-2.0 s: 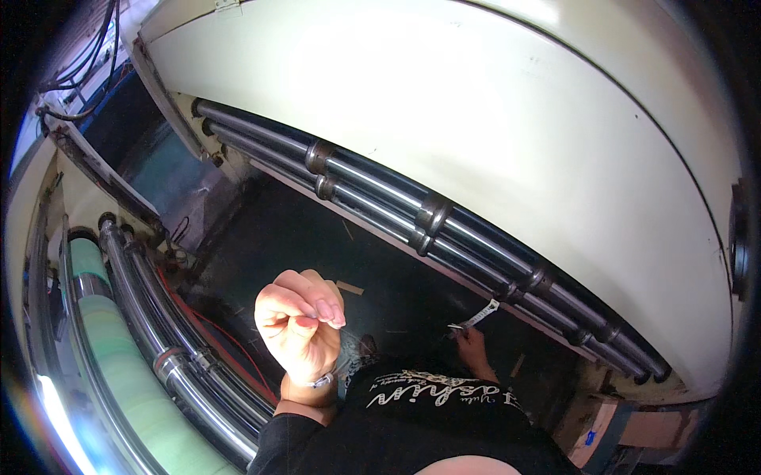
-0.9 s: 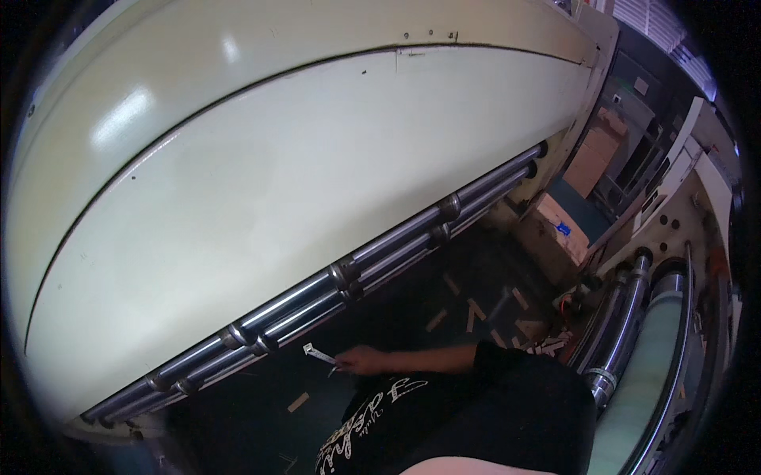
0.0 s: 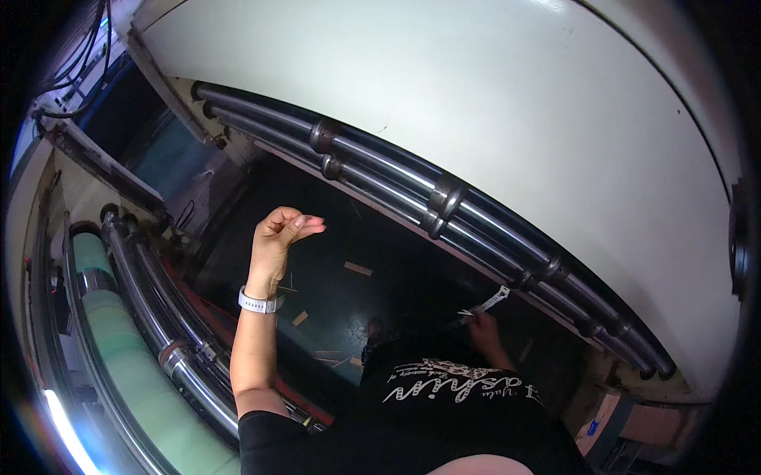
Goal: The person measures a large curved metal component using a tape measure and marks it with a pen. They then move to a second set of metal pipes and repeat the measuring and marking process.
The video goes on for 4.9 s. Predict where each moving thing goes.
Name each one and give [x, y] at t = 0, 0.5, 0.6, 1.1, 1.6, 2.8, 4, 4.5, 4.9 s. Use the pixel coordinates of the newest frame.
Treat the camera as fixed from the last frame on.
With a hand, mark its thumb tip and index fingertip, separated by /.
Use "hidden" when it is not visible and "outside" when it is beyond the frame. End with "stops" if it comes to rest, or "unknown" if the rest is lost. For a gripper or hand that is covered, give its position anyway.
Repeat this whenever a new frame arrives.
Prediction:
tape measure: [490, 302] [479, 312] [484, 311] [477, 312] [425, 285] [383, 278] [398, 284] [401, 271] [409, 283]
metal hex key: [465, 313] [458, 322] [459, 320] [473, 313] [524, 313] [508, 282] [509, 289] [510, 297] [523, 307]
left hand: [299, 218]/[303, 220] [288, 240]/[288, 218] [326, 254]/[325, 241] [435, 335]/[436, 335] [388, 293]/[385, 298] [351, 279]/[343, 281] [369, 279]/[362, 277] [364, 272]/[358, 271] [371, 282]/[368, 284]
right hand: [466, 319]/[466, 316] [462, 326]/[462, 323] [460, 324]/[460, 322] [467, 318]/[463, 316] [519, 315]/[516, 317] [521, 297]/[519, 293] [523, 290]/[518, 287] [509, 294]/[509, 292] [525, 310]/[524, 316]

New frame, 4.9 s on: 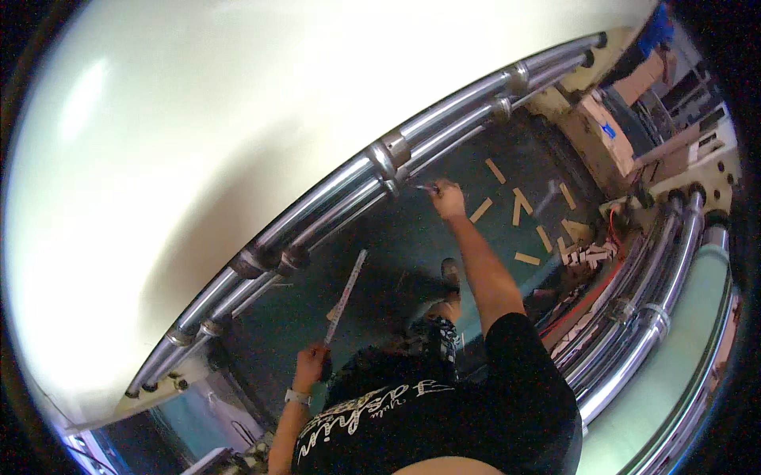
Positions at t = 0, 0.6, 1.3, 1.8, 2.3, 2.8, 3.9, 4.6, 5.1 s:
tape measure: [340, 309] [348, 254] [345, 276] [340, 281] [344, 270] [344, 257] [343, 277] [353, 267] [374, 238]
metal hex key: [424, 186] [420, 193] [411, 190] [416, 189] [420, 181] [430, 180] [419, 182] [433, 171] [442, 173]
steel shaft collar: [396, 182] [396, 182] [398, 184] [399, 180] [403, 177] [408, 179] [403, 182] [419, 159] [417, 162]
left hand: [323, 349]/[325, 350] [325, 289]/[323, 288] [322, 312]/[321, 315] [320, 315]/[320, 318] [319, 307]/[319, 309] [319, 298]/[318, 298] [324, 313]/[321, 314] [324, 304]/[324, 302] [346, 269]/[344, 268]
right hand: [429, 185]/[436, 188] [401, 192]/[404, 200] [394, 188]/[396, 195] [400, 186]/[403, 191] [409, 182]/[411, 188] [421, 174]/[419, 183] [402, 191]/[405, 198] [414, 174]/[420, 186] [424, 188]/[427, 189]

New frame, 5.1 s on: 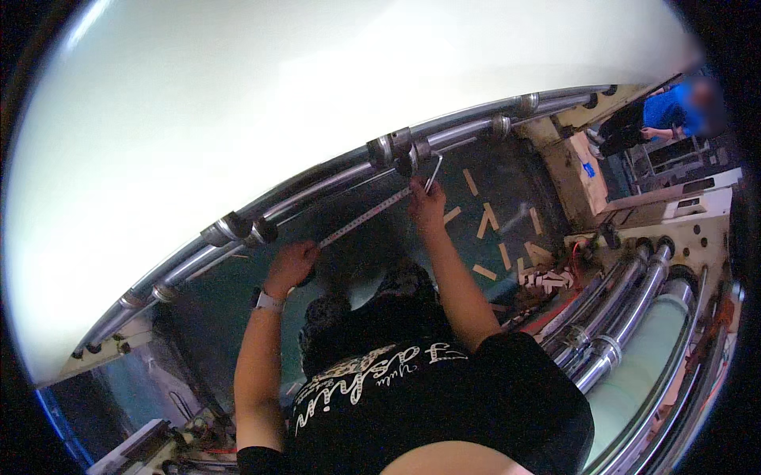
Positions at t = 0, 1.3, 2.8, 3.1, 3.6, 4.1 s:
tape measure: [352, 224] [308, 209] [318, 204] [318, 202] [326, 202] [315, 204]
metal hex key: [433, 175] [439, 150] [427, 152] [424, 155] [429, 158] [420, 156]
left hand: [317, 250]/[315, 249] [252, 240]/[251, 236] [241, 247]/[237, 251] [243, 246]/[240, 250] [234, 251]/[232, 246] [248, 243]/[246, 239]
right hand: [412, 184]/[415, 186] [428, 148]/[429, 150] [411, 154]/[414, 153] [407, 156]/[411, 154] [394, 151]/[398, 149] [407, 158]/[408, 161]

